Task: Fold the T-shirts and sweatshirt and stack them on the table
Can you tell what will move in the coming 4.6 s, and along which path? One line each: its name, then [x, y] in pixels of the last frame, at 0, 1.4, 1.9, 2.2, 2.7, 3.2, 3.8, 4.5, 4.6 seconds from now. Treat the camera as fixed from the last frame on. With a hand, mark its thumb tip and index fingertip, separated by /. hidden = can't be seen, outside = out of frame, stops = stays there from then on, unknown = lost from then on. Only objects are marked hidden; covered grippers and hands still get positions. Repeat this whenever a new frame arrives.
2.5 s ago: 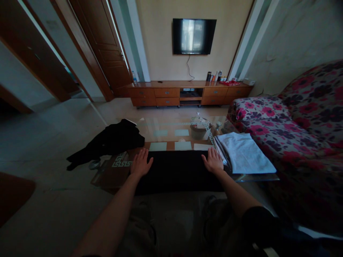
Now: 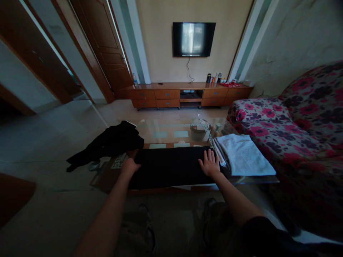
plain dark navy T-shirt: [173, 168] [182, 161] [184, 164] [183, 162] [182, 163] [183, 166] [184, 169] [182, 170] [181, 170]
right hand: [200, 160]/[206, 152] [192, 149]/[191, 146] [200, 159]/[200, 158] [201, 155]/[198, 149] [201, 159]/[200, 155] [200, 168]/[204, 160] [199, 156]/[203, 149] [188, 156]/[192, 148] [186, 156]/[191, 148]

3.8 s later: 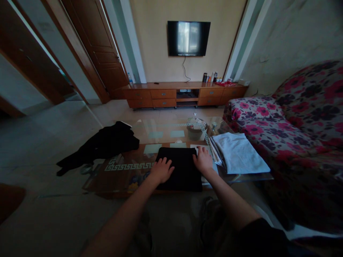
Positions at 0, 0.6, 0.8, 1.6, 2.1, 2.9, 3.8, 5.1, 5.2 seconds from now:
plain dark navy T-shirt: [180, 169] [177, 170] [177, 170] [177, 171] [179, 171] [180, 176] [183, 168] [233, 145] [234, 146]
left hand: [173, 167]/[172, 163] [175, 160]/[172, 149] [175, 158]/[174, 149] [168, 162]/[168, 153] [179, 178]/[179, 167] [174, 172]/[168, 161] [173, 168]/[168, 160] [176, 181]/[172, 182] [175, 182]/[173, 183]
right hand: [195, 156]/[198, 149] [184, 156]/[188, 148] [182, 156]/[187, 148] [186, 157]/[192, 148] [190, 158]/[197, 150] [193, 170]/[200, 166] [196, 154]/[194, 156] [243, 150]/[243, 147] [239, 148]/[239, 146]

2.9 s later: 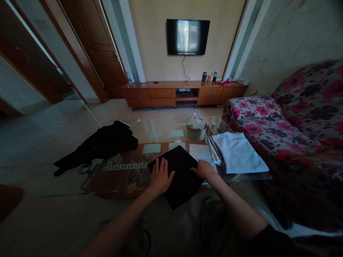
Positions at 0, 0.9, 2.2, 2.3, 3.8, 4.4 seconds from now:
plain dark navy T-shirt: [178, 176] [182, 167] [232, 144] [232, 145] [234, 150] [238, 150]
left hand: [173, 171]/[167, 161] [171, 168]/[166, 160] [174, 180]/[171, 181] [174, 182]/[171, 182] [174, 185]/[172, 184] [152, 165]/[150, 165]
right hand: [192, 169]/[198, 166] [195, 153]/[192, 156] [242, 150]/[242, 146] [238, 147]/[238, 145] [244, 152]/[255, 148] [235, 152]/[246, 153]

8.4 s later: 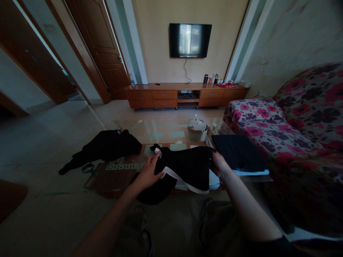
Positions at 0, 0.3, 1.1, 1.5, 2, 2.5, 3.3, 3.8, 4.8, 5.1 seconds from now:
black T-shirt with red logo and white trim: [180, 168] [178, 170] [175, 169] [176, 169] [176, 175] [170, 184] [184, 176] [182, 172] [180, 174] [180, 175]
left hand: [163, 172]/[161, 152] [161, 177]/[166, 165] [144, 153]/[141, 149] [155, 168]/[149, 157] [158, 163]/[161, 152] [163, 161]/[163, 147] [177, 187]/[179, 165] [173, 166]/[175, 167] [168, 163]/[170, 161] [173, 171]/[171, 161]

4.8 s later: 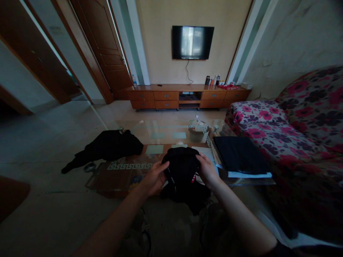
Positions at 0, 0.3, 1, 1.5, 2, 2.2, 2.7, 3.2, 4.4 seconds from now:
black T-shirt with red logo and white trim: [182, 175] [182, 176] [179, 177] [178, 183] [173, 209] [172, 210] [181, 236] [160, 256] [157, 199]
left hand: [170, 164]/[172, 162] [175, 172]/[173, 161] [175, 170]/[172, 161] [170, 194]/[179, 173] [160, 220]/[176, 208] [162, 214]/[177, 200] [127, 202]/[134, 195] [87, 218]/[90, 211] outside
right hand: [195, 155]/[192, 155] [192, 156]/[191, 156] [183, 170]/[183, 164] [192, 161]/[190, 152] unknown

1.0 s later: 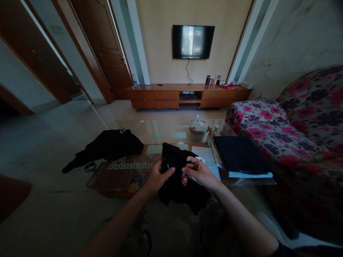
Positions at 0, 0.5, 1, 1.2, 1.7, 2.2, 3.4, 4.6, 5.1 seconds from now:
black T-shirt with red logo and white trim: [180, 177] [179, 183] [174, 209] [173, 210] [182, 236] [161, 256] [158, 199] [165, 195] [162, 182]
left hand: [175, 170]/[172, 161] [171, 194]/[179, 173] [161, 220]/[177, 208] [163, 214]/[178, 200] [127, 202]/[134, 195] [87, 218]/[91, 211] outside [31, 149]/[46, 142] outside/[3, 126]
right hand: [184, 170]/[184, 164] [192, 161]/[191, 152] unknown

